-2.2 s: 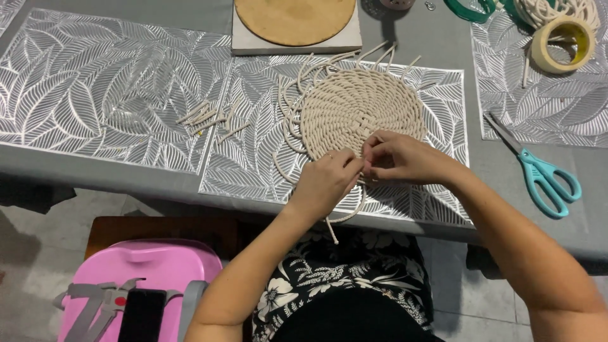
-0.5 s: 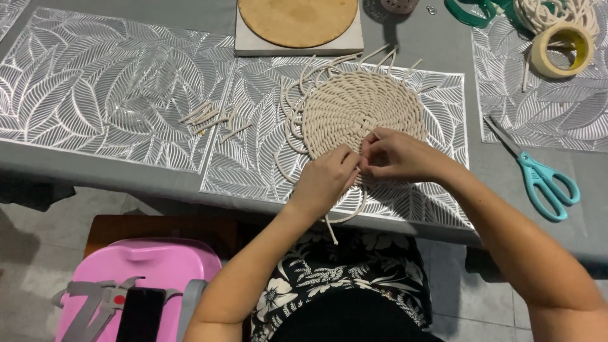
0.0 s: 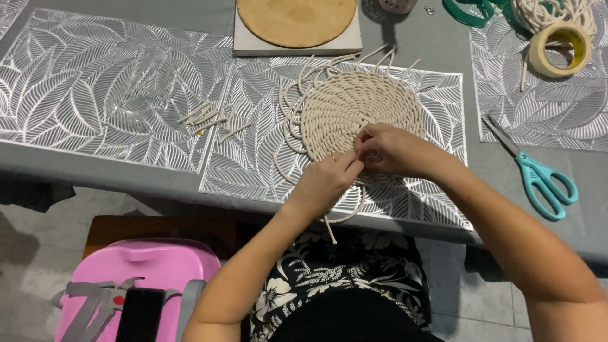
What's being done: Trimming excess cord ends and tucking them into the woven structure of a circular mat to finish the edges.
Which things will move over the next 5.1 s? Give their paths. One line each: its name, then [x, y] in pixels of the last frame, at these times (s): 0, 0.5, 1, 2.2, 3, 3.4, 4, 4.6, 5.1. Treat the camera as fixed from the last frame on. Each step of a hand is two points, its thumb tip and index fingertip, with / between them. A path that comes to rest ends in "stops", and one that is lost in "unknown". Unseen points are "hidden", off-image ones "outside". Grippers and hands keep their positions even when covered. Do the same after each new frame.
teal-handled scissors: [531, 169] [531, 169] [531, 169] [531, 169] [533, 173] [518, 200] [407, 239] [410, 229] [533, 170]
short beige cord end piece: [345, 219] [345, 219] [345, 219] [345, 219] [346, 221] [346, 222] [344, 225] [322, 212] [210, 105]
left hand: [349, 168]/[354, 168] [361, 173]/[354, 165] [355, 172]/[352, 170] [356, 181]/[357, 169] [357, 222]/[354, 206] [352, 219]/[347, 222] [357, 226]/[361, 228] [324, 204]/[329, 201] [286, 143]/[285, 136]
right hand: [361, 174]/[363, 166] [364, 175]/[369, 170] [361, 174]/[361, 168] [362, 170]/[362, 163] [554, 207]/[554, 174] [505, 221]/[509, 202] [400, 256]/[407, 260] [400, 239]/[418, 238] [535, 179]/[532, 160]

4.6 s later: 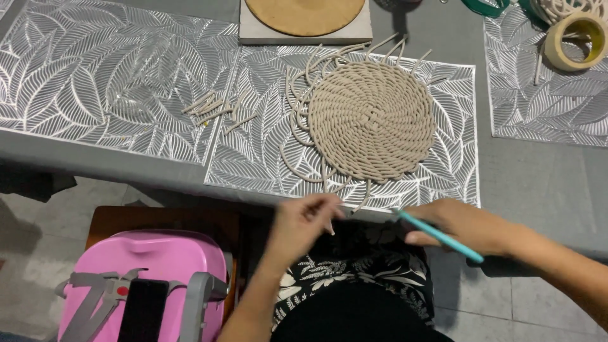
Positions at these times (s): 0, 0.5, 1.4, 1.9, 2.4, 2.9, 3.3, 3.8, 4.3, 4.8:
teal-handled scissors: [418, 224] [543, 166] stops
short beige cord end piece: [328, 206] [213, 93] stops
left hand: [330, 197]/[334, 195] [291, 135]/[290, 128] [359, 179]/[359, 170] [360, 173]/[356, 171] [361, 180]/[357, 169] [357, 172]/[355, 173] [356, 170]/[359, 174] [361, 183]/[356, 175] [359, 165]/[358, 168] [357, 178]/[355, 171]
right hand: [407, 234]/[424, 234] [544, 174]/[541, 155] [374, 187]/[375, 181] [369, 180]/[374, 175] [370, 179]/[374, 175] [369, 177]/[367, 174] [369, 179]/[365, 172] [372, 182]/[376, 173] [372, 173]/[374, 167] [364, 183]/[368, 173]

